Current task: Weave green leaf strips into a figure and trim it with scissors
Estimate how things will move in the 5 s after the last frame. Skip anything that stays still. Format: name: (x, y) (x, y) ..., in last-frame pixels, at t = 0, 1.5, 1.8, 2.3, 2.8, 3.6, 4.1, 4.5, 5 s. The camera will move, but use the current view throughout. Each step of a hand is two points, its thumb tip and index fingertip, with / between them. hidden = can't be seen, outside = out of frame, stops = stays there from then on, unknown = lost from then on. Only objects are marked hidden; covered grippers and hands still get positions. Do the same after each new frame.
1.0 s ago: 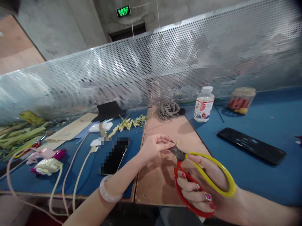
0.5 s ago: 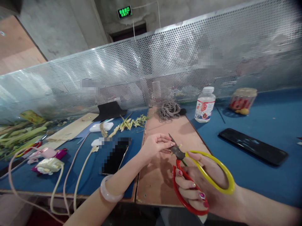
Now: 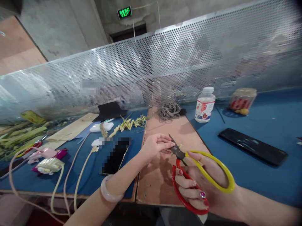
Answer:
scissors with red and yellow handles: (181, 156) (187, 147) (197, 124) (189, 124) (190, 128) (192, 135) (191, 137) (191, 135) (189, 132)
small woven green leaf figure: (181, 151) (175, 150) (175, 150) (175, 150) (171, 140) (173, 138) (174, 139) (174, 137) (163, 144)
left hand: (174, 144)/(171, 141) (159, 134)/(157, 134) (159, 140)/(161, 139) (173, 147)/(171, 148) (168, 138)/(166, 137) (165, 135)/(170, 141) (168, 141)/(171, 143) (167, 139)/(166, 138) (164, 138)/(162, 138)
right hand: (189, 154)/(190, 179) (195, 144)/(195, 165) (202, 124)/(202, 137) (184, 128)/(185, 134) unknown

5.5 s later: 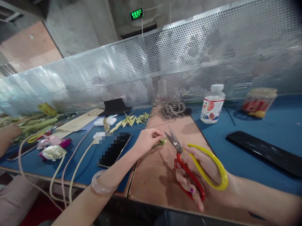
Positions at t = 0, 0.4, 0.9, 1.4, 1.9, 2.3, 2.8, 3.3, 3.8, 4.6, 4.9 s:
small woven green leaf figure: (161, 143) (160, 142) (159, 144) (158, 145) (161, 147) (164, 150) stops
left hand: (163, 137)/(163, 138) (162, 136)/(161, 137) (162, 136)/(160, 137) (162, 137)/(161, 137) (165, 140)/(166, 140) (167, 140)/(168, 141) stops

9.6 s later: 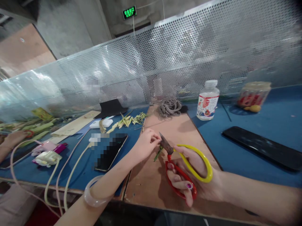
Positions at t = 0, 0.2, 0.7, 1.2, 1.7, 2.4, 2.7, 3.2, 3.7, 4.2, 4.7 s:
small woven green leaf figure: (159, 151) (161, 151) (162, 151) (163, 151) (164, 152) (163, 149) (163, 148) (162, 146) (161, 144) (157, 143) (157, 143)
left hand: (161, 140)/(161, 142) (162, 140)/(162, 142) (162, 140)/(162, 142) (162, 139)/(162, 141) (162, 138)/(162, 141) (162, 137)/(161, 138) (161, 135)/(161, 136) (160, 135)/(160, 135) stops

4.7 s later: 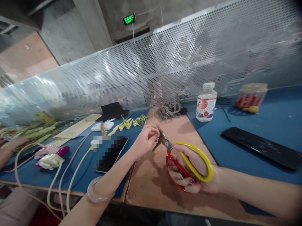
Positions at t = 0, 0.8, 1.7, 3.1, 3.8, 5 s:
right hand: (173, 147)/(178, 168) (173, 148)/(177, 166) (173, 148)/(176, 166) (173, 146)/(173, 166) stops

